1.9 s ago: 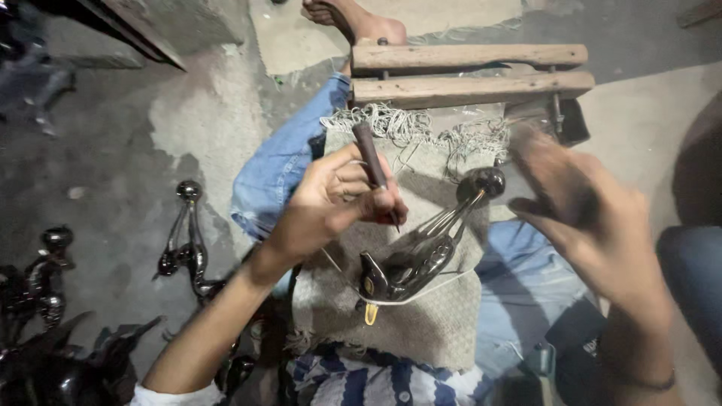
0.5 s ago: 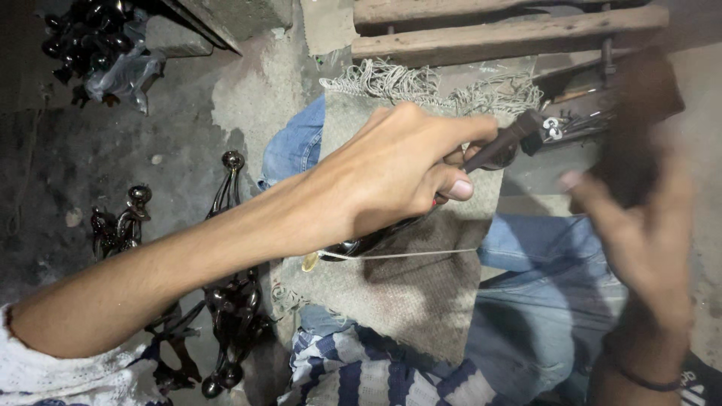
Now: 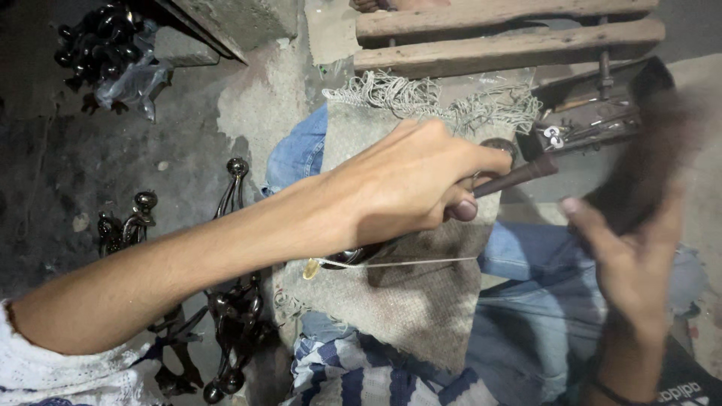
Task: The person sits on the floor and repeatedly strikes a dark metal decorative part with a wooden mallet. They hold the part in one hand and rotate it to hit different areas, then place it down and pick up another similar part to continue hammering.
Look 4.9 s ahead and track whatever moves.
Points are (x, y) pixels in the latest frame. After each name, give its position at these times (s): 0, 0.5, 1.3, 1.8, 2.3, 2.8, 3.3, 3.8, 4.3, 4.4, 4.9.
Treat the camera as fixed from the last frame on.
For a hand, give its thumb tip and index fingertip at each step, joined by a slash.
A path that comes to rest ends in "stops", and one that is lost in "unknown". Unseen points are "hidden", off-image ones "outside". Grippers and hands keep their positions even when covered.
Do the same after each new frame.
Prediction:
dark metal chisel: (496, 185) (495, 194) (473, 167) (382, 151) (404, 123) (452, 140) (440, 133) (425, 126) (422, 145) (425, 150) (431, 171)
wooden mallet stick: (649, 169) (655, 207) (593, 232) (511, 123) (534, 93) (563, 97) (538, 98) (597, 33) (518, 88) (607, 53) (665, 115)
left hand: (458, 197)/(504, 158) (464, 206)/(513, 176) (485, 179)/(526, 135) (380, 189)/(400, 165) (406, 160)/(414, 142) (437, 164)/(456, 151) (434, 163)/(453, 136) (413, 157)/(428, 130) (396, 167)/(415, 142) (404, 172)/(414, 150) (418, 201)/(423, 172)
right hand: (561, 208)/(615, 165) (580, 219)/(672, 178) (541, 242)/(573, 214) (476, 164)/(516, 128) (489, 139)/(525, 115) (523, 141)/(568, 103) (508, 145)/(530, 67) (541, 110)/(555, 36) (577, 113)/(577, 33) (569, 111)/(554, 35) (596, 125)/(575, 103)

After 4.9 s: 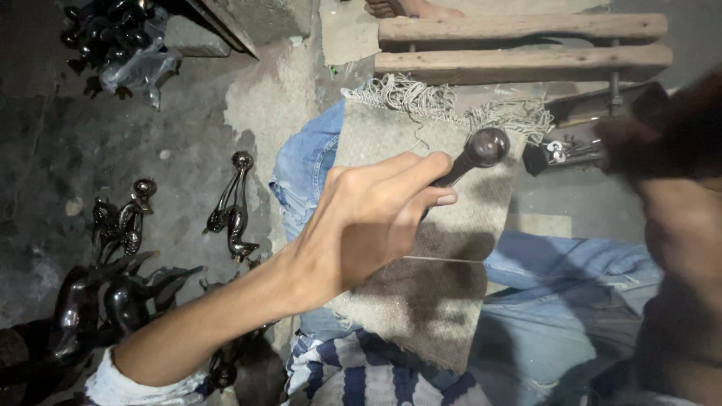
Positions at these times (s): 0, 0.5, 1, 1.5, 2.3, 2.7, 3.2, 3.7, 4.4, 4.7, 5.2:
dark metal chisel: (457, 171) (418, 144) (462, 145) (479, 161) (492, 192) (495, 201) (392, 126) (397, 167) (365, 134) (408, 120) (436, 125)
wooden mallet stick: (671, 135) (668, 165) (628, 134) (617, 156) (635, 218) (564, 240) (592, 249) (457, 197) (510, 175) (560, 184) (547, 110)
dark metal bird figurine with gold beak: (409, 208) (409, 208) (409, 208) (409, 208) (409, 208) (409, 208) (409, 208) (376, 233) (394, 210) stops
left hand: (442, 200)/(450, 172) (420, 161)/(442, 112) (430, 166)/(463, 143) (433, 167)/(488, 153) (458, 199)/(510, 177) (471, 205)/(500, 201) (399, 155)/(411, 129) (401, 217)/(422, 177) (381, 154)/(389, 141) (412, 153)/(415, 137) (431, 155)/(440, 133)
right hand: (606, 141)/(586, 119) (602, 196)/(654, 128) (577, 187)/(617, 122) (573, 170)/(629, 124) (559, 218)/(602, 207) (535, 246)/(578, 213) (523, 255)/(554, 231) (432, 236)/(443, 177) (475, 214)/(500, 176) (522, 212)/(543, 192) (520, 151)/(548, 126)

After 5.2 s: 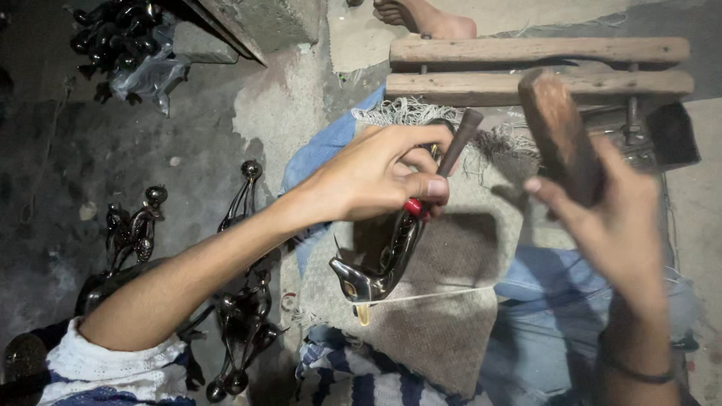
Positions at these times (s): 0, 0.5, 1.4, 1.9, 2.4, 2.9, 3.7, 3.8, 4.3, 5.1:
dark metal chisel: (449, 160) (444, 155) (430, 161) (440, 192) (438, 197) (435, 190) (453, 172) (451, 171) (461, 176) (477, 194)
wooden mallet stick: (562, 141) (576, 78) (565, 61) (530, 104) (511, 147) (605, 103) (656, 107) (669, 107) (628, 116) (639, 166)
left hand: (443, 191)/(453, 168) (441, 186)/(454, 157) (429, 186)/(435, 167) (432, 216)/(441, 183) (436, 223)/(436, 194) (436, 218)/(428, 196) (446, 201)/(449, 168) (446, 200)/(444, 172) (431, 200)/(453, 174) (459, 218)/(486, 179)
right hand: (533, 181)/(562, 155) (519, 139)/(565, 52) (560, 120)/(583, 25) (563, 135)/(578, 48) (543, 199)/(531, 115) (583, 169)/(609, 79) (578, 156)/(649, 85) (580, 147)/(665, 77) (553, 169)/(613, 82) (565, 192)/(647, 132)

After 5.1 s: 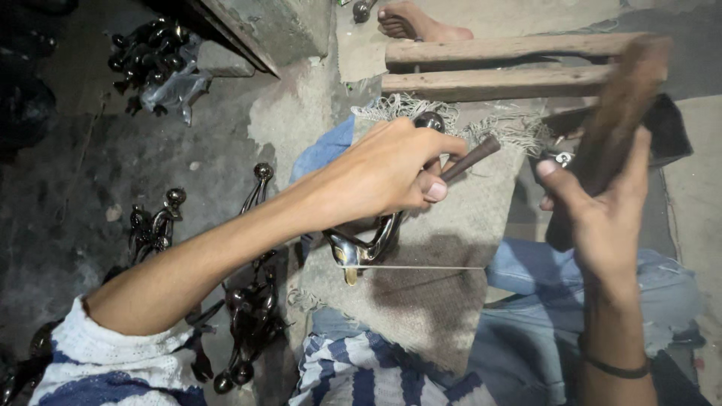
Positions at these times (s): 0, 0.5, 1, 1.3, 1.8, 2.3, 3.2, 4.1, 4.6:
dark metal chisel: (457, 169) (458, 171) (468, 186) (466, 162) (412, 146) (413, 142) (403, 152) (421, 170) (446, 169)
wooden mallet stick: (607, 141) (585, 167) (537, 193) (581, 217) (650, 186) (546, 51) (469, 92) (595, 85) (608, 145)
left hand: (441, 192)/(465, 156) (443, 195)/(468, 155) (444, 203)/(479, 175) (456, 191)/(472, 164) (409, 171)/(418, 151) (405, 168)/(419, 135) (401, 178)/(409, 147) (406, 198)/(425, 155) (397, 193)/(454, 156)
right hand: (542, 170)/(611, 109) (525, 198)/(577, 138) (508, 215)/(541, 164) (546, 239)/(583, 195) (580, 199)/(620, 189) (506, 122)/(499, 49) (516, 110)/(497, 46) (559, 161)/(553, 82) (550, 175)/(573, 150)

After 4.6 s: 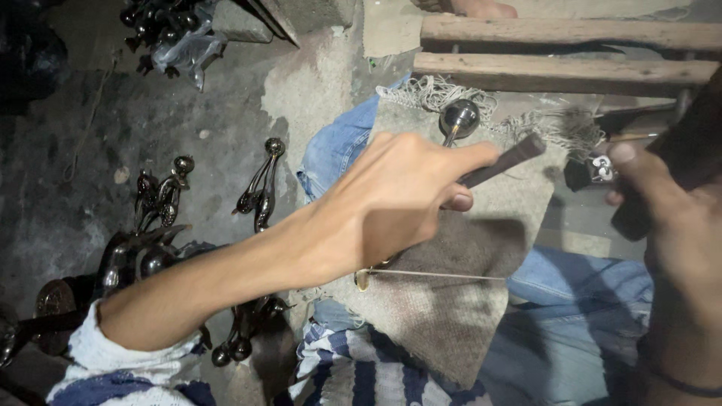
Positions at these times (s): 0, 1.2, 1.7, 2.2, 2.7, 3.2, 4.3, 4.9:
dark metal chisel: (487, 171) (504, 217) (439, 146) (440, 151) (440, 170) (450, 179) (499, 203) (506, 241)
wooden mallet stick: (675, 158) (599, 239) (685, 234) (597, 94) (639, 73) (680, 104) (656, 204) (640, 291)
left hand: (426, 193)/(498, 158) (488, 208)/(498, 212) (424, 167)/(450, 154) (440, 174)/(461, 157) (415, 183)/(442, 155) (420, 195)/(444, 174) (467, 199)/(504, 181) (485, 222)/(509, 232)
right hand: (597, 185)/(629, 159) (552, 269)/(599, 242) (620, 237)/(669, 225) (574, 107)/(591, 71) (567, 107)/(557, 61) (622, 141)/(613, 118) (584, 222)/(636, 174) (576, 260)/(659, 247)

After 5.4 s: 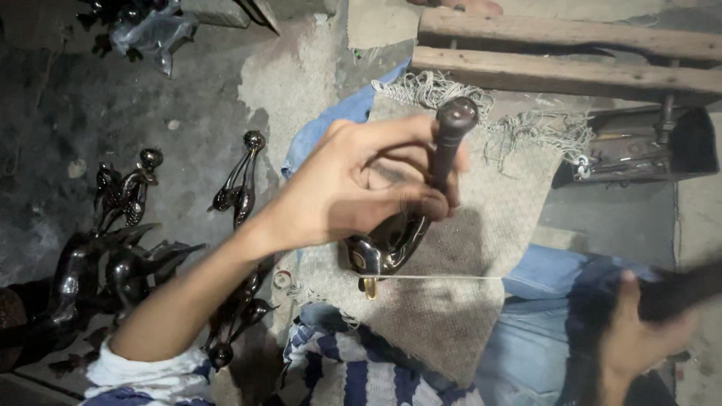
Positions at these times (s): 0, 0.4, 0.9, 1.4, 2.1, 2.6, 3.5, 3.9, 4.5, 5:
dark metal chisel: (444, 160) (458, 169) (444, 163) (433, 158) (444, 202) (461, 198) (482, 194) (491, 208) (499, 234) (427, 175)
wooden mallet stick: (671, 295) (676, 186) (555, 98) (644, 48) (530, 149) (644, 134) (573, 159) (635, 193) (661, 218) (645, 195)
left hand: (440, 195)/(463, 162) (410, 199)/(459, 180) (403, 188)/(448, 158) (400, 190)/(438, 168) (423, 217)/(429, 201) (422, 204)/(465, 181) (439, 213)/(485, 188) (449, 229)/(493, 194) (460, 242)/(514, 213) (424, 207)/(440, 184)
right hand: (630, 284)/(674, 283) (627, 203)/(655, 188) (580, 121)/(589, 80) (581, 121)/(578, 80) (565, 141)/(569, 86) (575, 152)/(586, 84) (592, 212)/(605, 130) (586, 217)/(619, 165) (570, 233)/(621, 213) (564, 211)/(587, 213)

